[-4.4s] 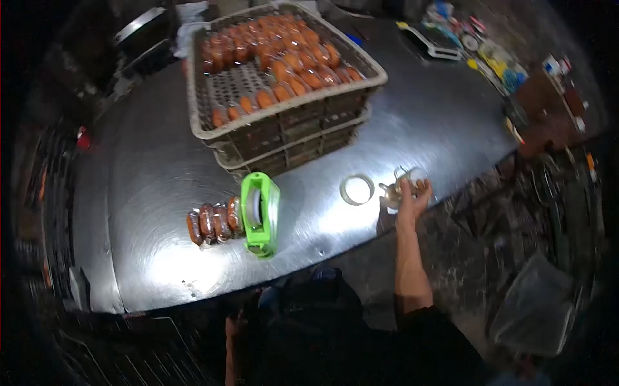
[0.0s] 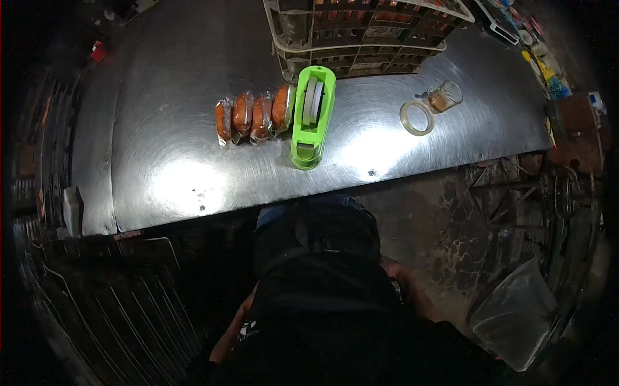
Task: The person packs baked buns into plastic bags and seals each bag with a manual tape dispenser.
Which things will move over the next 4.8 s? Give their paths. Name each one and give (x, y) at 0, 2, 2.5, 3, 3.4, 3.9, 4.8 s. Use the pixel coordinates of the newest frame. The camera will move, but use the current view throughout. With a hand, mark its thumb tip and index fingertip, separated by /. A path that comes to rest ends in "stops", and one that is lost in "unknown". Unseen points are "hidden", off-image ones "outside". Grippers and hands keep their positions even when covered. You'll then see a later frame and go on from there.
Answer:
right hand: (370, 268)/(365, 260) (375, 278)/(367, 272) (370, 269)/(364, 263) (384, 249)/(375, 242) (391, 258)/(384, 251) (460, 105)/(476, 101) (433, 137)/(454, 121)

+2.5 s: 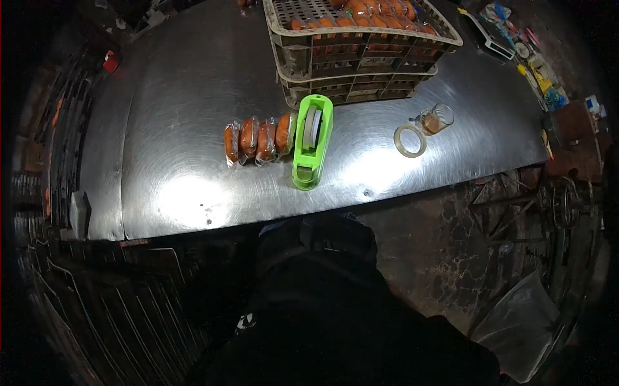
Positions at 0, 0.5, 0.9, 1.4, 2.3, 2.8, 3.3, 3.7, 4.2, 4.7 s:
clear glass mug with handle: (436, 119) (436, 119) (436, 119) (436, 119) (436, 119) (436, 119) (436, 119) (434, 116) (396, 114) (427, 131)
right hand: (366, 285)/(361, 279) (379, 265)/(371, 258) (386, 273)/(380, 267) (450, 127)/(466, 121) (424, 158)/(445, 142) (441, 171)/(461, 168) (426, 123)/(458, 123) (427, 113)/(446, 111) (376, 126)/(405, 83) (360, 186)/(443, 38)

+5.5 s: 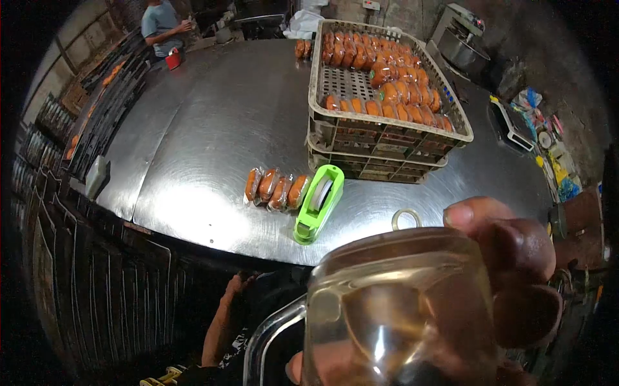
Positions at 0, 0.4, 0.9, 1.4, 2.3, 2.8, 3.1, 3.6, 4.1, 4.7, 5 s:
clear glass mug with handle: (397, 314) (420, 316) (406, 288) (467, 202) (453, 223) stops
left hand: (253, 278)/(250, 273) (249, 285)/(242, 282) (254, 283)/(252, 278) (230, 283)/(222, 281) (154, 184)/(140, 190) (171, 167)/(154, 176) stops
right hand: (407, 311)/(462, 222) (350, 342)/(438, 272) (390, 316)/(485, 177) (457, 195)/(475, 200) (421, 252)/(431, 258) (422, 255)/(430, 271) (422, 252)/(430, 268) (427, 262)/(440, 272) (413, 248)/(426, 269) (413, 246)/(427, 264) (420, 251)/(433, 267)

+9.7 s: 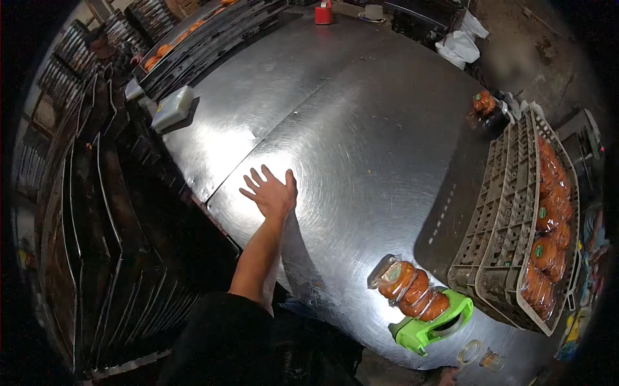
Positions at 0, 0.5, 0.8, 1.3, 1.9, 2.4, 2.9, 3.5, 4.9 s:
right hand: (464, 358)/(463, 374) (466, 357)/(463, 372) (464, 361)/(461, 376) (461, 366)/(455, 382) (459, 374)/outside (457, 368)/(458, 381) (451, 368)/(458, 380) (458, 367)/(458, 380) (456, 367)/(458, 379)

